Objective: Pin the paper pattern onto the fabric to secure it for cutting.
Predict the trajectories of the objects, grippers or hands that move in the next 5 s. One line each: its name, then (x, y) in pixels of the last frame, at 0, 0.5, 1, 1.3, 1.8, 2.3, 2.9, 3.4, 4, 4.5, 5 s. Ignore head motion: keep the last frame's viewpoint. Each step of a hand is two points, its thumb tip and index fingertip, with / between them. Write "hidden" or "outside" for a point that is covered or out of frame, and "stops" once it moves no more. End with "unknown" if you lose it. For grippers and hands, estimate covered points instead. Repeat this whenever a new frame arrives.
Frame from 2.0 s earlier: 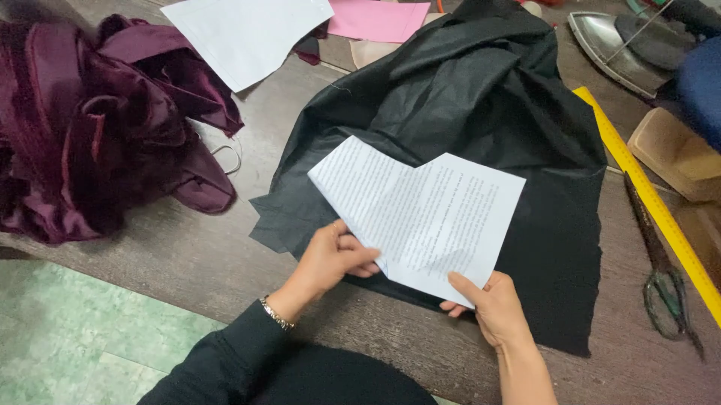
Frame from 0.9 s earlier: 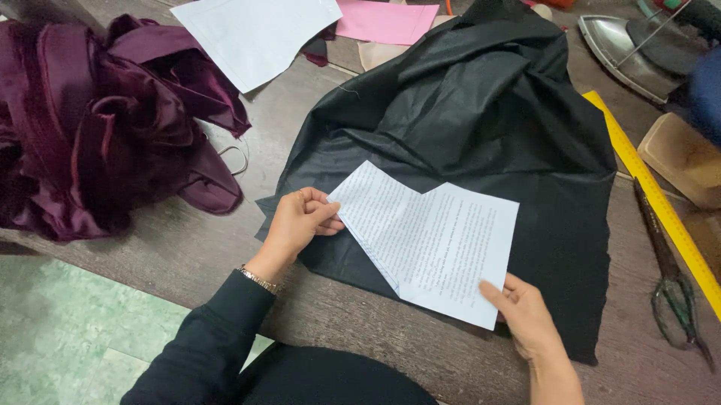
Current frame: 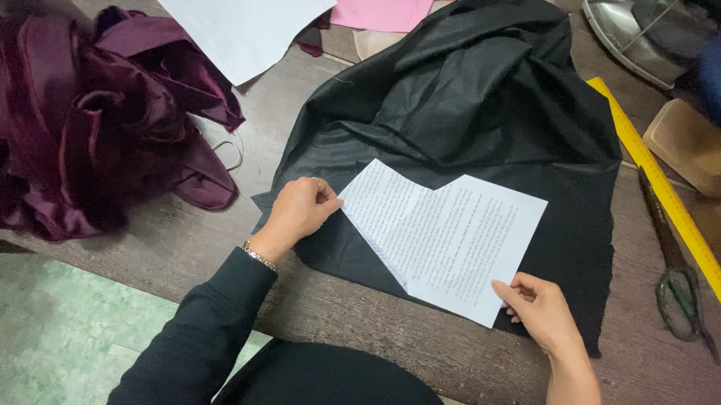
right hand: (495, 285)/(511, 306) (500, 283)/(509, 304) (500, 285)/(511, 308) (499, 282)/(516, 306) (500, 284)/(513, 309) (496, 286)/(508, 309) (498, 290)/(505, 300) (499, 285)/(506, 297) (501, 277)/(509, 296) (505, 272)/(512, 295) (506, 272)/(513, 294)

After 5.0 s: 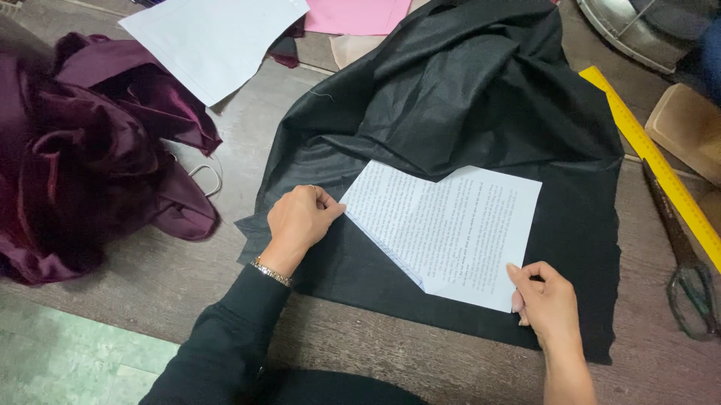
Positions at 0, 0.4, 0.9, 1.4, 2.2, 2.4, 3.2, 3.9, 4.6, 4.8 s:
left hand: (341, 206)/(332, 217) (339, 207)/(332, 217) (338, 205)/(331, 216) (340, 205)/(331, 215) (342, 207)/(332, 212) (346, 207)/(332, 209) (348, 215)/(329, 209) (381, 245)/(375, 249) (398, 290)/(402, 283) (394, 287)/(399, 281)
right hand: (509, 266)/(518, 288) (510, 265)/(517, 289) (512, 270)/(518, 285) (511, 268)/(519, 286) (514, 271)/(520, 287) (514, 270)/(520, 286) (519, 270)/(520, 280) (514, 271)/(517, 280) (520, 308)/(512, 301) (514, 327)/(497, 318)

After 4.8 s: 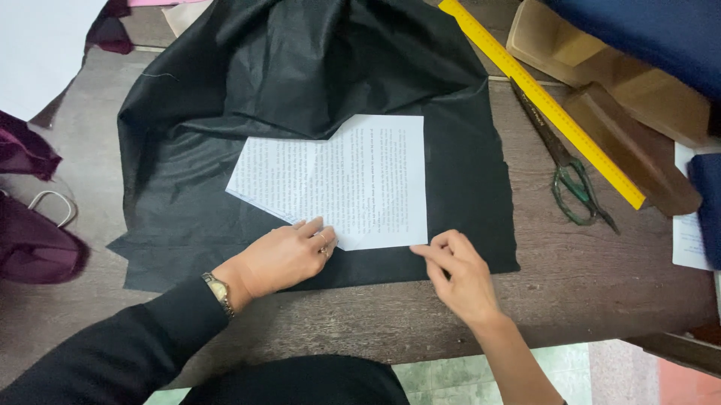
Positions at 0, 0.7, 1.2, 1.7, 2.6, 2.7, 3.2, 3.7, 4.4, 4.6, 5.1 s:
printed paper pattern piece: (335, 182) (335, 182) (339, 185) (344, 184) outside (37, 115) stops
left hand: (317, 254)/(322, 247) (316, 239)/(317, 237) (253, 195)/(227, 183) (253, 189)/(232, 172) outside (115, 212)/(129, 195) (340, 263)/(336, 255) (338, 245)/(329, 254) (334, 245)/(329, 250) (339, 243)/(331, 252) (332, 243)/(324, 252)
right hand: (430, 256)/(414, 252) (397, 265)/(381, 256) (397, 266)/(380, 251) (396, 265)/(377, 250) (390, 262)/(371, 253) (390, 264)/(371, 254) (385, 266)/(368, 258) (387, 268)/(366, 255) (499, 168)/(497, 160) (493, 168)/(500, 166) (499, 163)/(500, 172)

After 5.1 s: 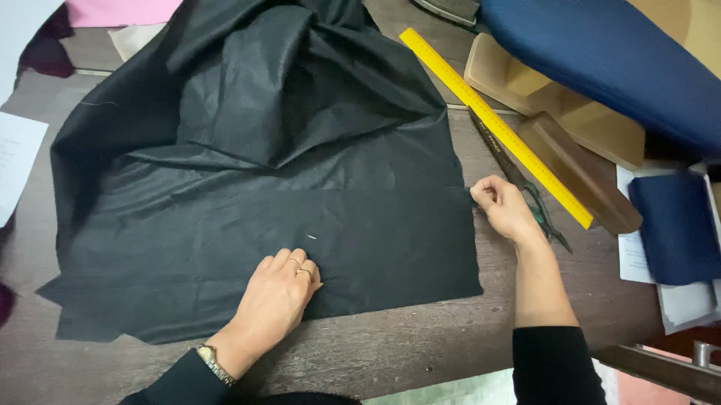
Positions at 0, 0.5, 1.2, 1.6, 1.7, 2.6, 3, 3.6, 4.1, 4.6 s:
black fabric: (266, 162) (266, 162) (266, 162) (263, 163) (259, 163) (273, 162) (260, 168) (255, 178) (256, 180) (261, 187)
left hand: (313, 273)/(305, 283) (310, 272)/(305, 284) (311, 275)/(304, 283) (317, 282)/(305, 281) (315, 280)/(304, 282) (319, 268)/(308, 273) (303, 270)/(296, 269) (294, 286)/(277, 288) (287, 294)/(272, 297) (279, 295)/(281, 306)
right hand: (473, 189)/(474, 197) (482, 179)/(479, 187) (474, 191)/(475, 195) (480, 193)/(481, 191) (469, 208)/(476, 195) (478, 208)/(471, 203) (458, 243)/(455, 228) (444, 241)/(438, 232) (454, 253)/(449, 235) (455, 275)/(453, 245)

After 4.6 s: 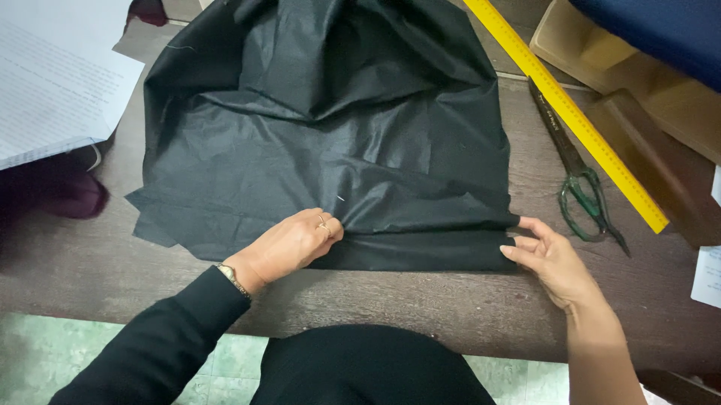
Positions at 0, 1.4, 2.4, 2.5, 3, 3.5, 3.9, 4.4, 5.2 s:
black fabric: (327, 126) (330, 52) (335, 111) (332, 114) (320, 120) (316, 124) (318, 121) (322, 124) (330, 119)
left hand: (329, 235)/(329, 244) (238, 31)/(252, 17) (338, 259)/(345, 251) (339, 264)/(347, 253) (338, 278)/(349, 261) (341, 285)/(348, 272) (348, 280)/(346, 276) (342, 279)/(345, 277) (336, 290)/(348, 269)
right hand: (504, 251)/(508, 223) (571, 44)/(564, 31) (515, 245)/(521, 254) (522, 235)/(526, 245) (521, 232)/(525, 241) (517, 263)/(524, 256) (516, 270)/(519, 267) (539, 250)/(536, 246) (386, 204)/(380, 181)

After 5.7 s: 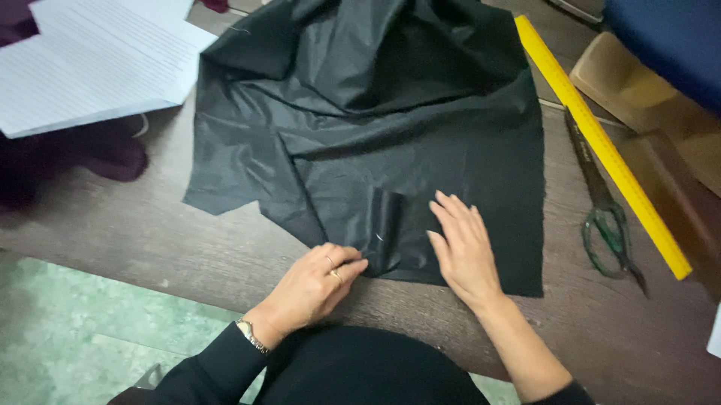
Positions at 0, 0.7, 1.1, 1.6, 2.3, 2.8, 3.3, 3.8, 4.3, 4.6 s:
black fabric: (374, 126) (378, 127) (378, 129) (379, 132) (372, 133) (357, 124) (363, 121) (354, 118) (354, 116) (362, 118)
left hand: (353, 277)/(367, 263) (273, 169)/(266, 171) (224, 236)/(222, 241) (271, 123)/(259, 112) (262, 162)/(249, 156) (265, 176)/(250, 170) (263, 176)/(252, 178) stops
right hand: (432, 235)/(431, 204) (464, 240)/(473, 209) (465, 244)/(474, 213) (467, 245)/(476, 214) (504, 228)/(502, 208) (539, 205)/(532, 203) (525, 217)/(523, 207) (528, 218)/(521, 204) (529, 219)/(519, 211) (529, 219)/(526, 213)

